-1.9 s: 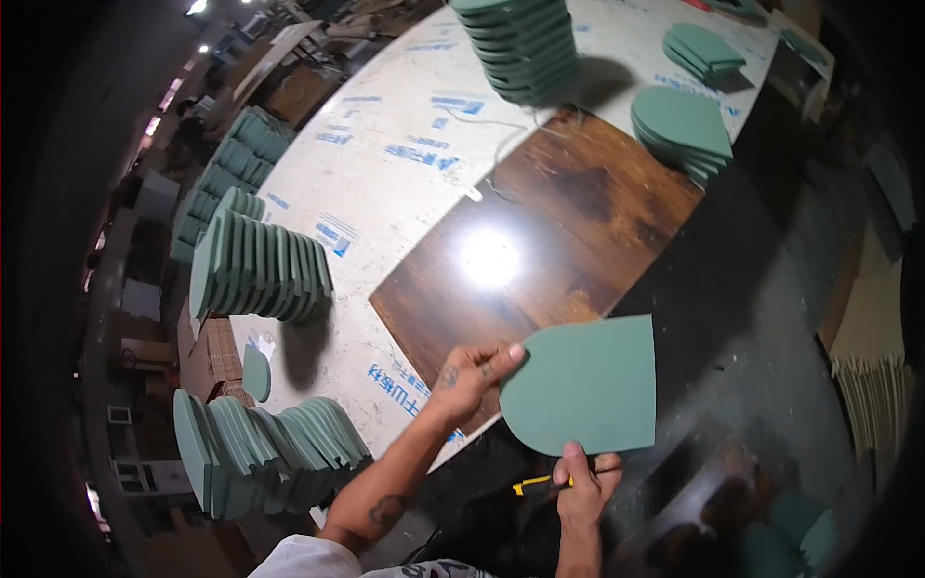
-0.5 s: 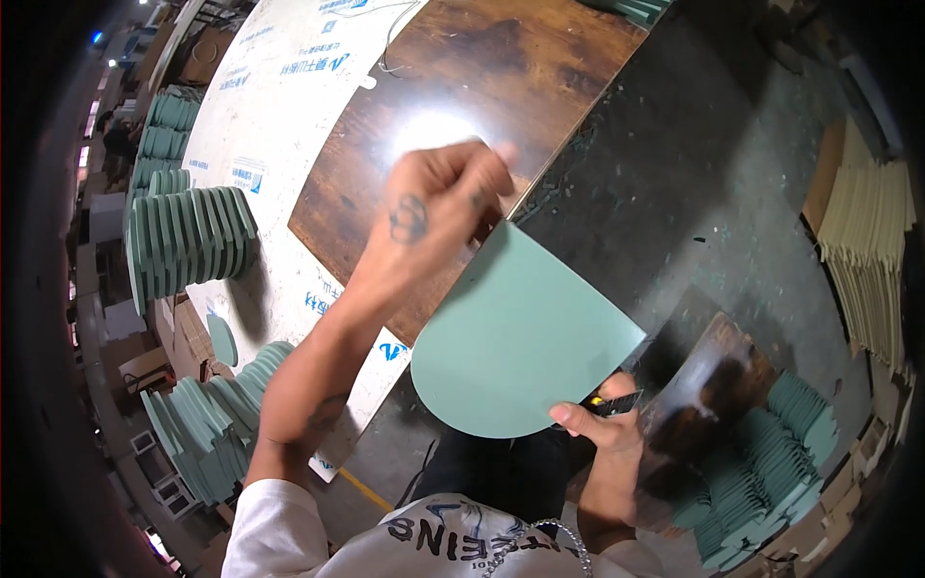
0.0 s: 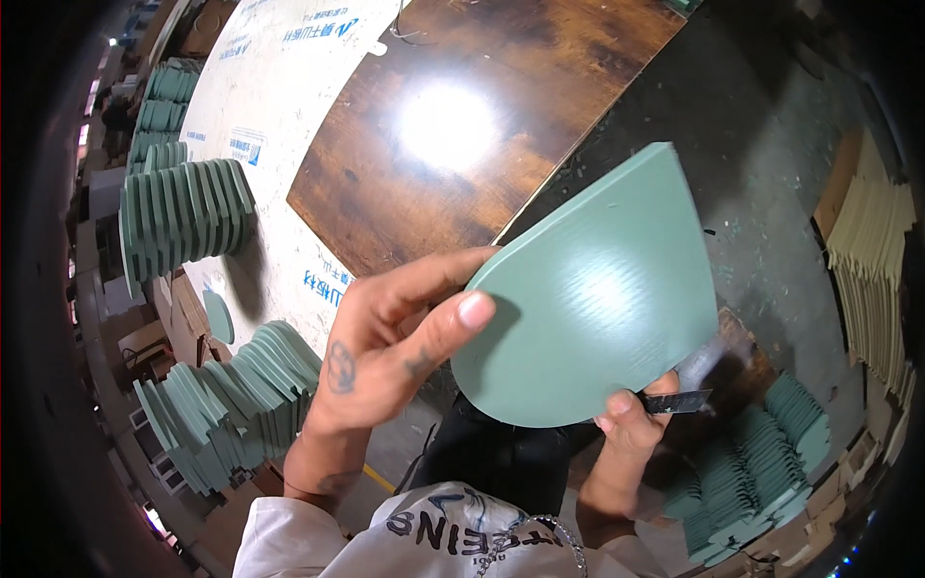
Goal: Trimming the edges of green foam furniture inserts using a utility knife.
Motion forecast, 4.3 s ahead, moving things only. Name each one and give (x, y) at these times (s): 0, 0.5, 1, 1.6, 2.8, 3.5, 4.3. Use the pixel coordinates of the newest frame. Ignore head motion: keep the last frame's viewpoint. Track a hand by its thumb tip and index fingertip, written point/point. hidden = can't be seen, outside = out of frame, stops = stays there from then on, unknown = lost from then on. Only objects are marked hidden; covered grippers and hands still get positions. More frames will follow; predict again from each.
green arch-shaped insert: (593, 296) (597, 286) (598, 292) (531, 312) (549, 290) (453, 137) (491, 128)
yellow and black utility knife: (653, 403) (613, 418) (610, 428) (545, 443) (576, 415) (549, 475) (591, 439)
left hand: (488, 303)/(505, 255) (499, 411)/(489, 286) (482, 418)/(491, 285) (456, 311)/(452, 224) (467, 287)/(460, 193) (427, 211)/(457, 179) (472, 82)/(415, 39)
right hand: (608, 398)/(602, 369) (630, 390)/(624, 338) (623, 401)/(620, 364) (598, 373)/(579, 362) (608, 359)/(601, 355) (562, 420)/(526, 414) (605, 430)/(593, 410)

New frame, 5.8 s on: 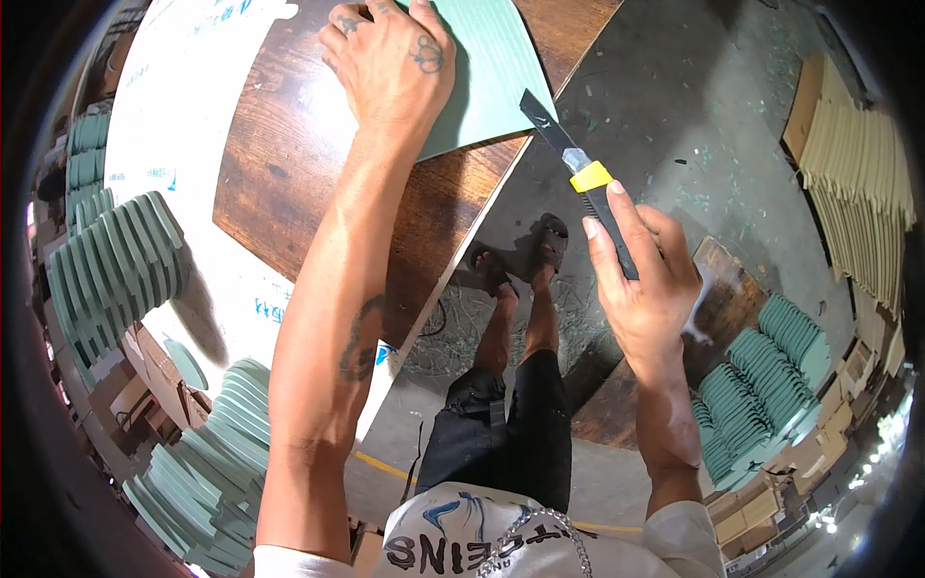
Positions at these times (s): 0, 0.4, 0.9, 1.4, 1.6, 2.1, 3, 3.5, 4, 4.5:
green arch-shaped insert: (465, 72) (465, 76) (464, 73) (462, 68) (441, 60) (440, 59) (439, 45) (450, 45) (531, 53) (535, 47)
yellow and black utility knife: (585, 176) (582, 156) (568, 101) (545, 15) (551, 57) (554, 30) (580, 40) outside (664, 93) (651, 57)
left hand: (418, 6)/(386, 7) (405, 20)/(384, 6) (412, 28)/(388, 4) (416, 20)/outside outside (400, 10)/(373, 15) outside/(369, 4) (419, 4)/outside (495, 10)/outside outside
right hand: (596, 229)/(613, 188) (592, 209)/(610, 168) (587, 147)/(596, 105) (568, 43)/(570, 10) (568, 101)/(577, 62) (578, 67)/(582, 33) (606, 75)/(604, 33) (649, 9)/outside (577, 119)/(609, 99) (601, 76)/(611, 65)

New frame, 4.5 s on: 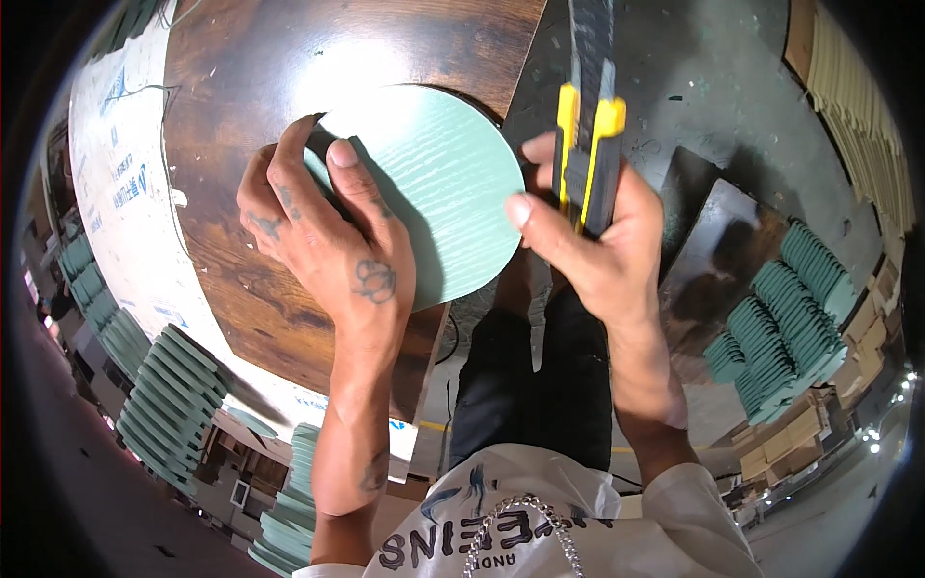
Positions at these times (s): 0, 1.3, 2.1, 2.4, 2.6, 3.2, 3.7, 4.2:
green arch-shaped insert: (419, 195) (425, 191) (423, 190) (425, 188) (425, 189) (418, 186) (395, 158) (390, 158)
yellow and black utility knife: (588, 130) (578, 221) (583, 182) (581, 174) (581, 168) (559, 140) (567, 164) (544, 95)
left hand: (345, 144)/(307, 128) (345, 142)/(312, 121) (344, 141)/(312, 124) (347, 145)/(313, 124) (353, 145)/(314, 123) (366, 140)/(322, 109) (305, 108)/(253, 124) (301, 115)/(257, 121)
right hand: (512, 206)/(531, 155) (613, 272)/(611, 209) (623, 237)/(614, 172) (622, 221)/(609, 154) (618, 216)/(609, 147) (598, 190)/(574, 116) (598, 219)/(588, 151) (597, 143)/(563, 68)

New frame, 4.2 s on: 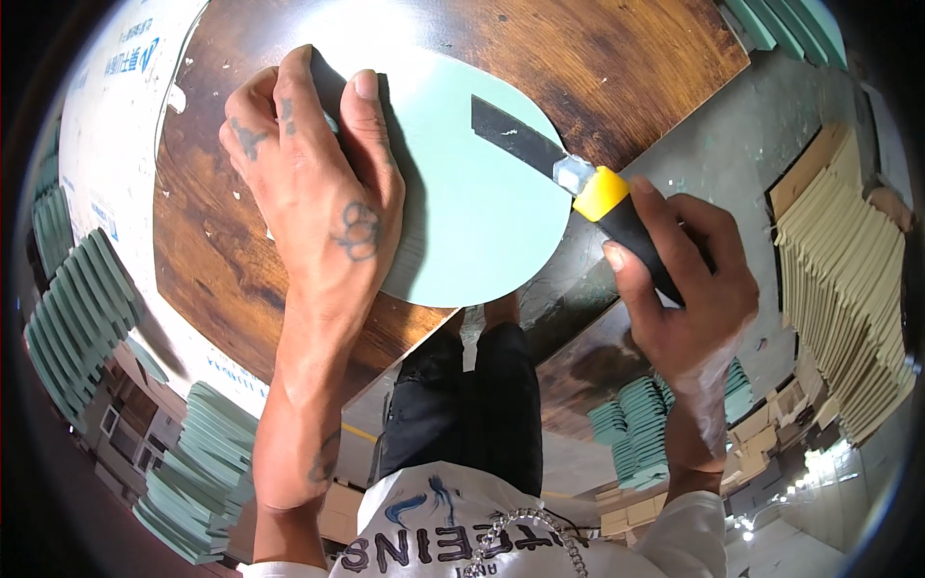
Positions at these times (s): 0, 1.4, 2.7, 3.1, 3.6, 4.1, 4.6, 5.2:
green arch-shaped insert: (434, 176) (423, 130) (515, 211) (501, 225) (502, 224) (469, 249) (473, 260) (472, 251)
yellow and black utility knife: (600, 195) (548, 57) (624, 309) (711, 254) (610, 374) (701, 271) (646, 316) (555, 380)
left hand: (370, 85)/(313, 61) (340, 68)/(327, 49) (486, 154)/(568, 118) (516, 142)/(556, 99) (513, 137)/(563, 96) (456, 175)/(515, 117) (441, 199)/(442, 101) (432, 190)/(474, 107)
right hand: (618, 251)/(633, 187) (601, 107)/(581, 38) (641, 292)/(682, 244) (641, 173)/(620, 126) (564, 304)/(577, 289) (605, 221)/(553, 201) (588, 228)/(587, 198) (485, 388)/(443, 394)

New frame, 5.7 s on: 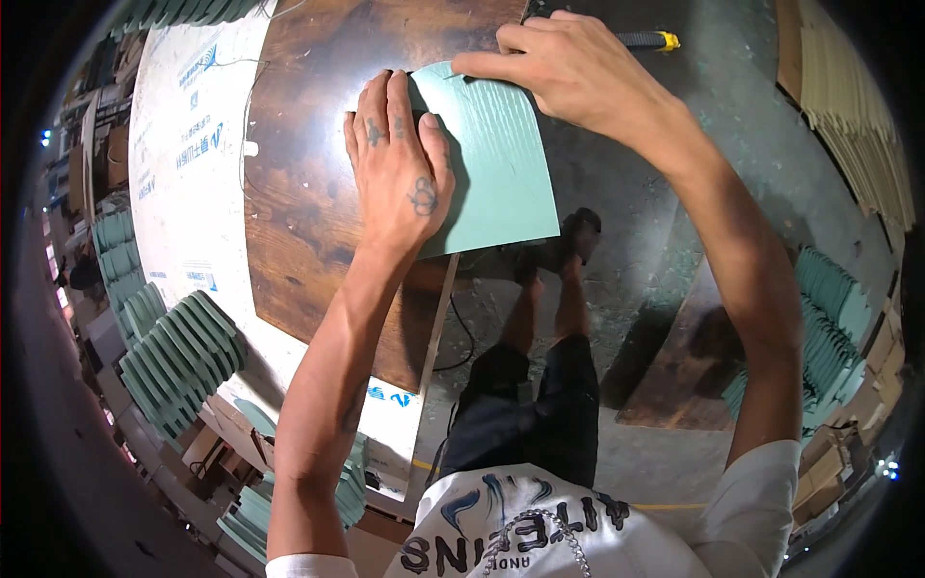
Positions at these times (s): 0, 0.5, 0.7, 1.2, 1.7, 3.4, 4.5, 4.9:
green arch-shaped insert: (474, 162) (470, 161) (482, 160) (479, 161) (467, 160) (469, 200) (466, 204) (476, 200)
yellow and black utility knife: (636, 40) (669, 209) (675, 100) (629, 146) (582, 193) (521, 90) (646, 165) (601, 204)
left hand: (429, 119)/(399, 75) (425, 123)/(400, 80) (434, 117)/(409, 72) (428, 118)/(408, 75) (428, 122)/(396, 77) (485, 127)/(457, 103) (471, 120)/(448, 107) (485, 118)/(464, 103)
right hand: (520, 65)/(461, 60) (572, 238)/(522, 235) (568, 86)/(497, 81) (570, 143)/(525, 108) (582, 192)/(570, 148) (532, 104)/(515, 76) (553, 169)/(501, 156) (567, 182)/(531, 146)

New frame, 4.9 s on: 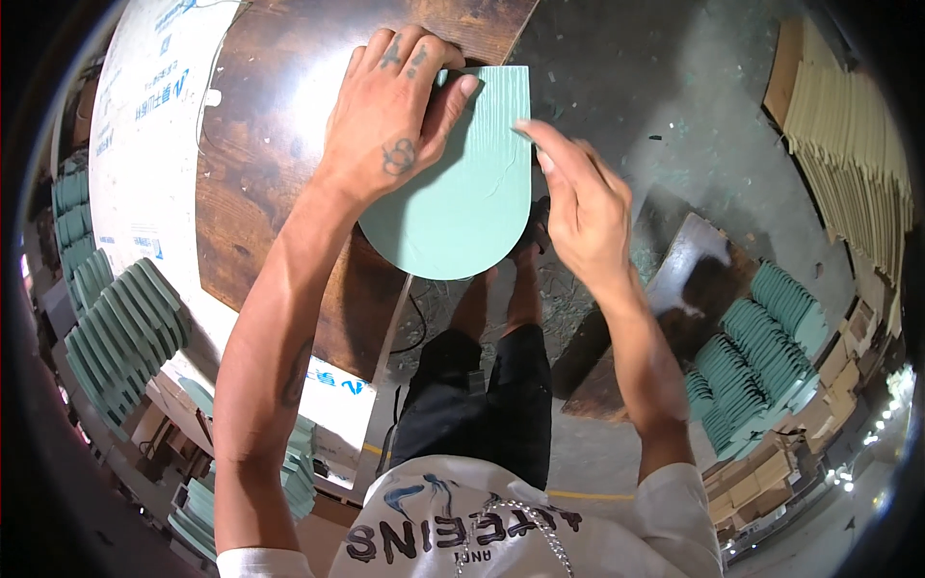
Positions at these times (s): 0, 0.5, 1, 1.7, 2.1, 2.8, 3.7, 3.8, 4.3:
green arch-shaped insert: (451, 173) (446, 157) (450, 155) (448, 155) (446, 153) (442, 150) (439, 477) outside hidden
yellow and black utility knife: (588, 193) (525, 234) (628, 80) (644, 160) (599, 216) (538, 289) (652, 502) outside hidden
left hand: (474, 85)/(452, 67) (437, 74)/(433, 52) (404, 94)/(432, 46) (399, 88)/(420, 47) (399, 89)/(419, 45) (393, 86)/(418, 38) (305, 431)/(311, 314) outside/(229, 535) unknown
right hand: (552, 165)/(523, 121) (523, 238)/(517, 198) (521, 80)/(466, 69) (551, 139)/(500, 114) (541, 216)/(535, 179) (566, 254)/(574, 221) (537, 524)/(590, 474) outside unknown

